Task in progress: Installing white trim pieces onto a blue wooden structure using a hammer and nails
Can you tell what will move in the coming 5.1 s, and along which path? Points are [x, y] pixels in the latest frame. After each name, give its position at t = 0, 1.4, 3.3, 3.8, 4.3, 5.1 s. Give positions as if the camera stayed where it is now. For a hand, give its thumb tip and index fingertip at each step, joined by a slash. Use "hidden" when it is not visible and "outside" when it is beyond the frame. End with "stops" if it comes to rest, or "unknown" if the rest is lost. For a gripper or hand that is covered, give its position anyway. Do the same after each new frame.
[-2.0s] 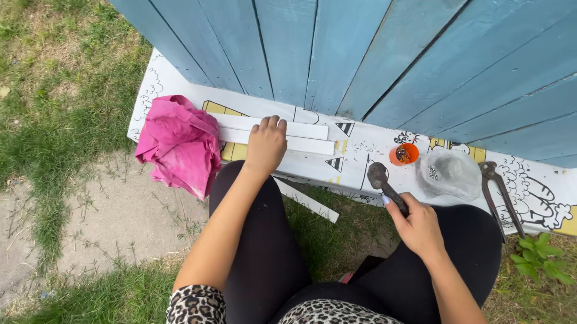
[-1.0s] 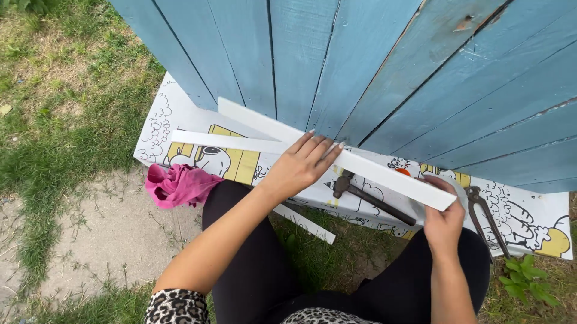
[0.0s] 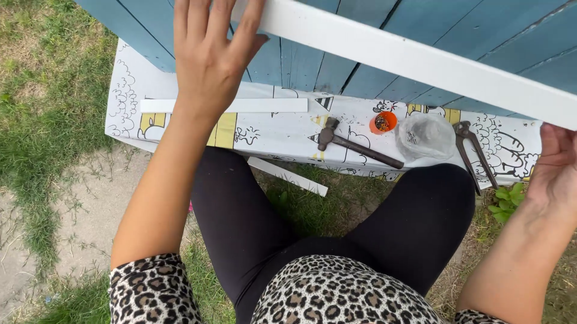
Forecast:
long white trim strip: [397, 56] [256, 122] stops
short white trim strip: [287, 176] [290, 175] outside outside outside outside
left hand: [268, 23]/outside [265, 183]/[260, 173] outside outside outside outside

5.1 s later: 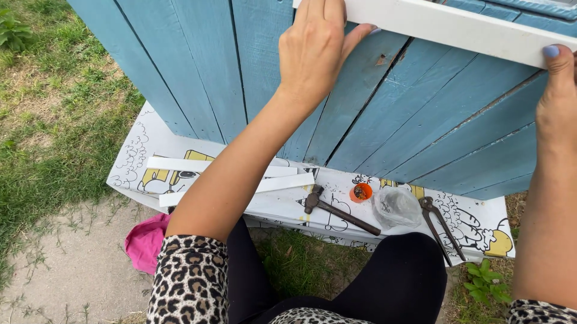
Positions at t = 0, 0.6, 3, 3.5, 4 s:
short white trim strip: [442, 24] [427, 21] [422, 23] [436, 11] [431, 11]
left hand: [372, 24]/[332, 18] [370, 18]/[331, 19] [371, 17]/outside [374, 17]/outside [375, 13]/outside

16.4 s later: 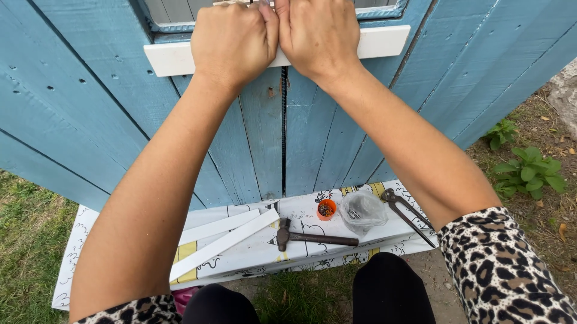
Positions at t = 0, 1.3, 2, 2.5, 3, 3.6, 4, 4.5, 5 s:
left hand: [266, 4]/[251, 33] [268, 11]/[261, 24] [270, 10]/[262, 23] [268, 9]/[261, 22] [267, 9]/[258, 23] [266, 11]/[257, 24] [264, 11]/[256, 27] [262, 5]/[253, 35] [263, 6]/[253, 35]

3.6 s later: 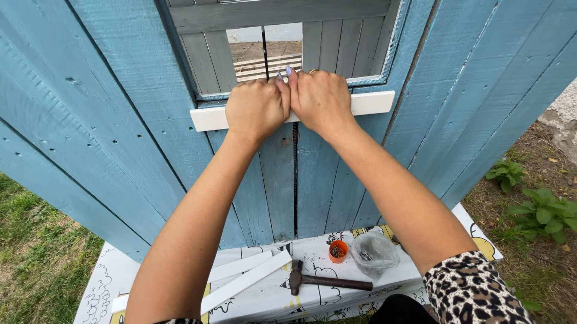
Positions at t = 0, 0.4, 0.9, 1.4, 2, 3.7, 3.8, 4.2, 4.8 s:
long white trim strip: [234, 287] [234, 287] [234, 287] [234, 287] [234, 287] [234, 287] [234, 287] [234, 287] [219, 286]
short white trim strip: [293, 113] [293, 114] [294, 115] [293, 115] [295, 116] hidden [301, 161] [301, 301] [301, 291]

